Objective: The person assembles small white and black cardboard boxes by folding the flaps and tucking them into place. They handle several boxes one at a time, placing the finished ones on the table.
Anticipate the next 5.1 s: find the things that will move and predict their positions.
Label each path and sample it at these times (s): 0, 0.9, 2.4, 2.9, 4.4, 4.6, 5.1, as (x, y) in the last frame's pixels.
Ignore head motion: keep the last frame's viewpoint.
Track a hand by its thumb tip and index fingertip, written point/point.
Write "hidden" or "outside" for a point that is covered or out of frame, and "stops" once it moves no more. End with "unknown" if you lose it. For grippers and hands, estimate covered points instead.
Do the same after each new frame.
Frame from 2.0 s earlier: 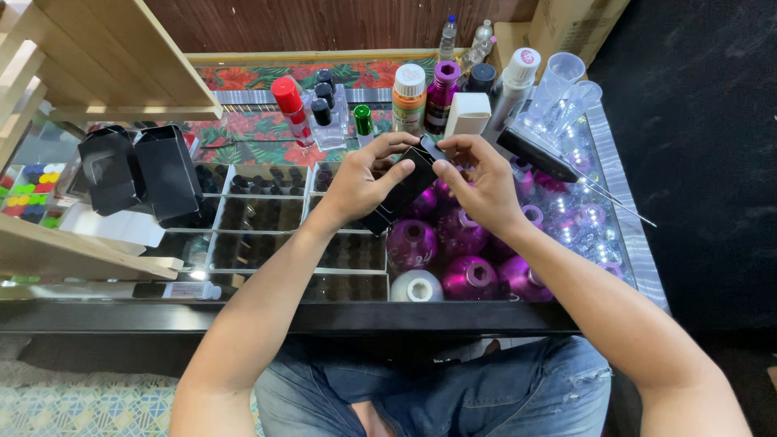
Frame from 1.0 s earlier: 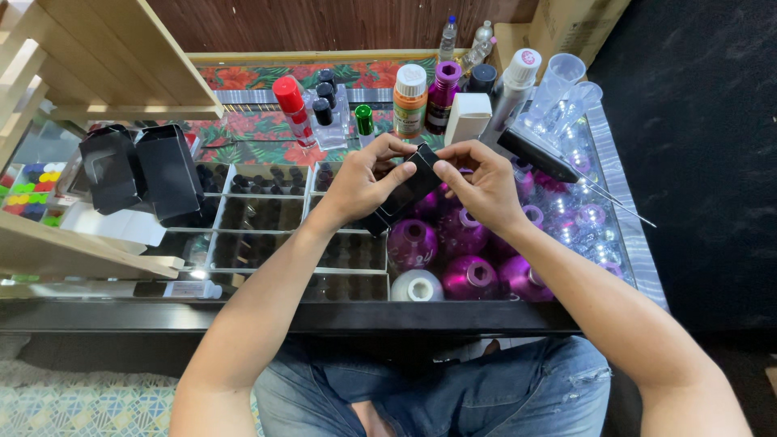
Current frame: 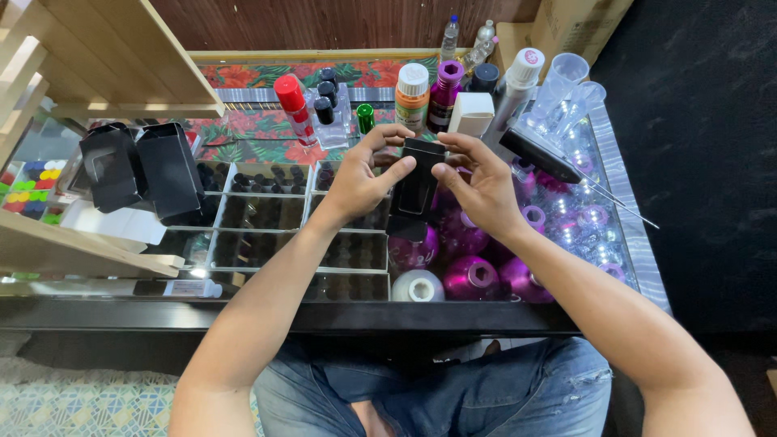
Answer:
black cardboard perfume box: (415, 185) (414, 193) (403, 177) (405, 179) (362, 185) (359, 181) (339, 179)
left hand: (412, 160)/(412, 131) (421, 180)/(409, 165) (423, 205)/(409, 160) (414, 204)/(416, 153) (361, 212)/(363, 167) (364, 208)/(361, 162) (338, 201)/(335, 165)
right hand: (437, 165)/(442, 132) (441, 193)/(414, 172) (426, 186)/(425, 165) (432, 168)/(431, 155) (393, 165)/(364, 149) (392, 161)/(362, 143) (379, 153)/(367, 137)

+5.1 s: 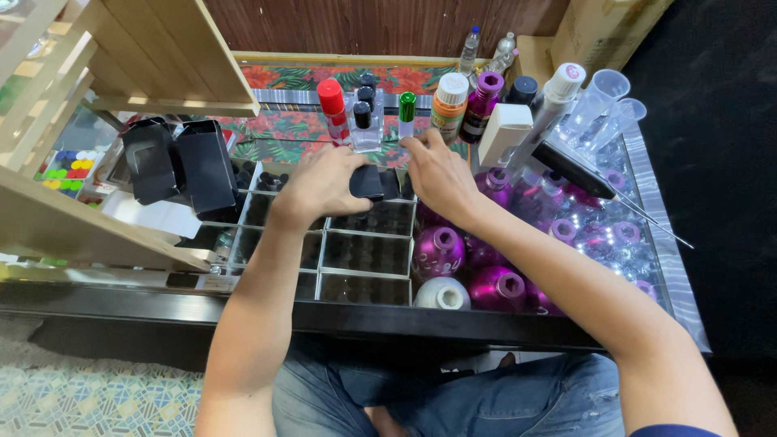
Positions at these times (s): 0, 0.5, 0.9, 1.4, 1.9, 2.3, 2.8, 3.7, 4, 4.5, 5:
black cardboard perfume box: (371, 183) (366, 183) (401, 188) (427, 191) (440, 182) (432, 184) (433, 178) (438, 179) (439, 180) (443, 183) (444, 185)
clear perfume bottle with black cap: (364, 129) (372, 142) (430, 150) (465, 140) (466, 140) (442, 160) (444, 159) (436, 169) hidden hidden hidden
left hand: (370, 205)/(367, 169) (373, 206)/(365, 173) (401, 218)/(398, 166) (442, 192)/(433, 123) (448, 190)/(434, 153) (454, 210)/(439, 174) (452, 203)/(432, 196) (396, 150)/(426, 146) (426, 170)/(422, 155) (431, 170)/(430, 166) (430, 171)/(424, 165)
right hand: (414, 160)/(402, 144) (377, 155)/(383, 134) (435, 160)/(447, 136) (477, 144)/(479, 122) (475, 152)/(485, 117) (451, 174)/(456, 143) (452, 175)/(453, 147) (489, 162)/(470, 137) (462, 165)/(456, 148) (462, 163)/(459, 140) (463, 168)/(454, 155)

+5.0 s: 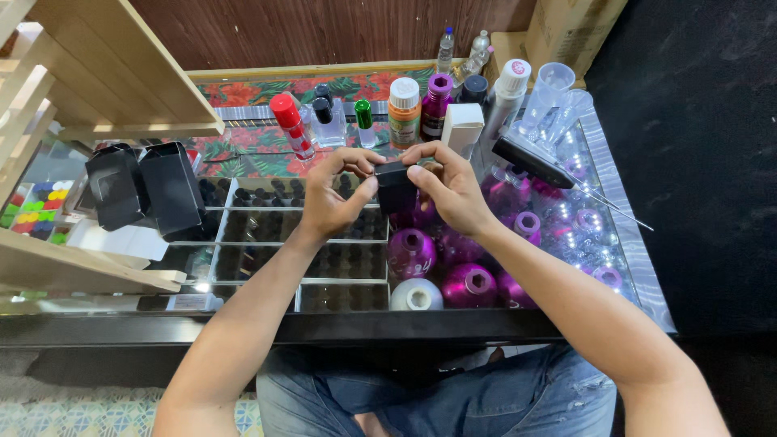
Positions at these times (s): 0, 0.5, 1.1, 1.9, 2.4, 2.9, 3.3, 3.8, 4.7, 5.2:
black cardboard perfume box: (396, 188) (396, 189) (395, 188) (396, 180) (395, 169) (398, 157) (399, 156) (405, 142) (408, 134) (408, 134)
left hand: (381, 175)/(374, 170) (383, 178)/(381, 172) (384, 180)/(381, 177) (401, 192)/(392, 151) (392, 191)/(385, 159) (386, 185)/(381, 153) (385, 184)/(378, 162) (389, 187)/(387, 165) (345, 191)/(333, 177) (201, 185)/(178, 169)
right hand: (412, 170)/(404, 158) (413, 168)/(406, 162) (407, 172)/(403, 168) (399, 207)/(396, 168) (403, 189)/(400, 148) (410, 181)/(420, 144) (413, 187)/(434, 175) (417, 169)/(429, 171) (355, 209)/(359, 194) (206, 205)/(196, 166)

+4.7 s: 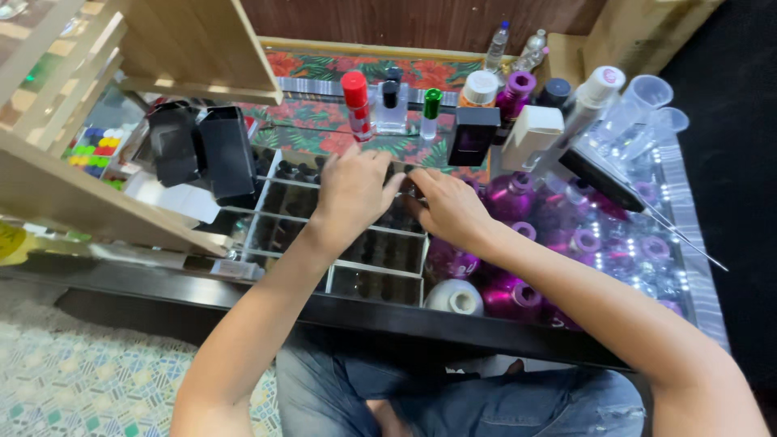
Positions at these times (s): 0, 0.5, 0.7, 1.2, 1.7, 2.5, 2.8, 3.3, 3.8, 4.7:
black cardboard perfume box: hidden (216, 129) (221, 128) (389, 194) (446, 186) (449, 173) (447, 182) (447, 182) (448, 186) (442, 193)
left hand: (400, 180)/(388, 163) (259, 155)/(239, 136) (266, 148)/(247, 136) (375, 184)/(366, 174) (443, 178)/(427, 164) (437, 192)/(431, 161) (446, 193)/(438, 164) (456, 167)/(465, 144) (452, 171)/(457, 142) (455, 166)/(460, 148)
right hand: (408, 200)/(413, 185) (261, 175)/(256, 135) (254, 165)/(247, 131) (397, 194)/(388, 164) (461, 201)/(460, 180) (467, 183)/(463, 156) (468, 188)/(471, 153) (474, 184)/(492, 140) (482, 172)/(478, 152) (486, 167)/(486, 157)

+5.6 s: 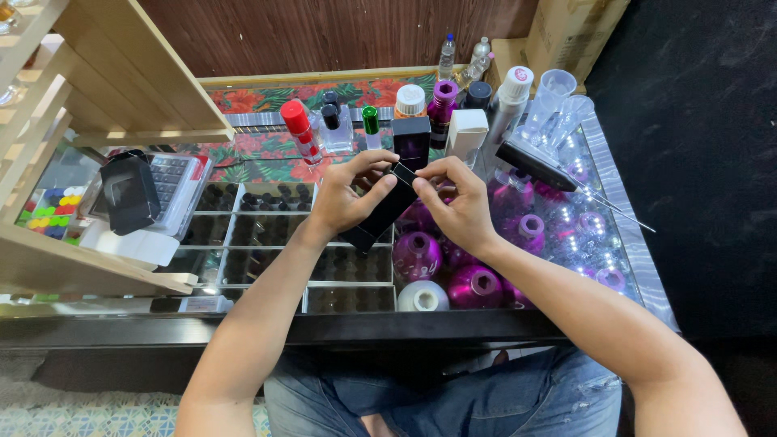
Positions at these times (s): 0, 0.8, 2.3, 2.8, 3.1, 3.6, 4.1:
black cardboard perfume box: (382, 204) (383, 202) (383, 188) (380, 193) (380, 197) (356, 199) (335, 197)
left hand: (393, 177)/(394, 158) (385, 162)/(386, 153) (390, 220)/(385, 170) (393, 225)/(389, 173) (390, 230)/(390, 167) (357, 224)/(357, 185) (334, 221)/(331, 184)
right hand: (418, 178)/(418, 171) (401, 196)/(414, 159) (400, 206)/(396, 197) (395, 212)/(405, 179) (392, 222)/(398, 172) (383, 197)/(379, 171) (348, 148)/(329, 106)

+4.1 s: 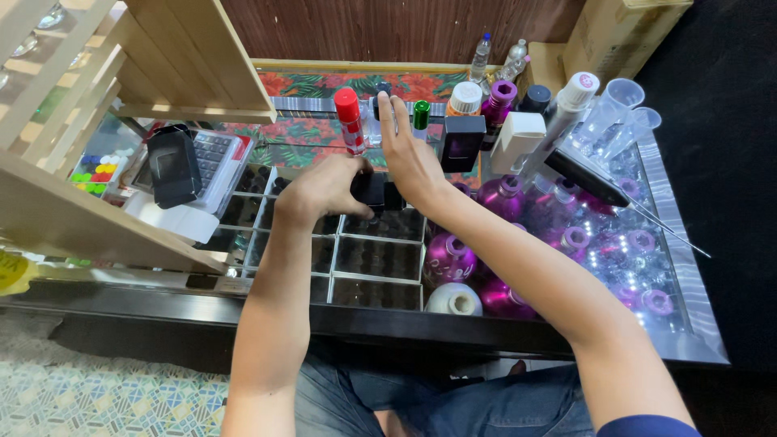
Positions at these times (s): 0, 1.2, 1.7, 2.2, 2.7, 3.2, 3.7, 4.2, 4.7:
black cardboard perfume box: (374, 191) (440, 198) (459, 179) (458, 179) (464, 184) (466, 190) stops
clear perfume bottle with black cap: (379, 119) (478, 179) (475, 173) (460, 179) (464, 181) hidden hidden hidden hidden
left hand: (372, 215)/(370, 177) (454, 224)/(440, 192) (462, 210)/(458, 174) (463, 219)/(467, 200) (439, 173)/(470, 166) (457, 180)/(446, 171) (452, 181)/(441, 167) (455, 183)/(443, 180) (457, 187)/(454, 172)
right hand: (395, 141)/(382, 98) (486, 178)/(491, 152) (473, 184)/(501, 145) (478, 186)/(491, 149) (509, 185)/(503, 145) (483, 178)/(480, 158) (487, 177)/(480, 161) (494, 179)/(482, 169) (483, 183)/(481, 170)

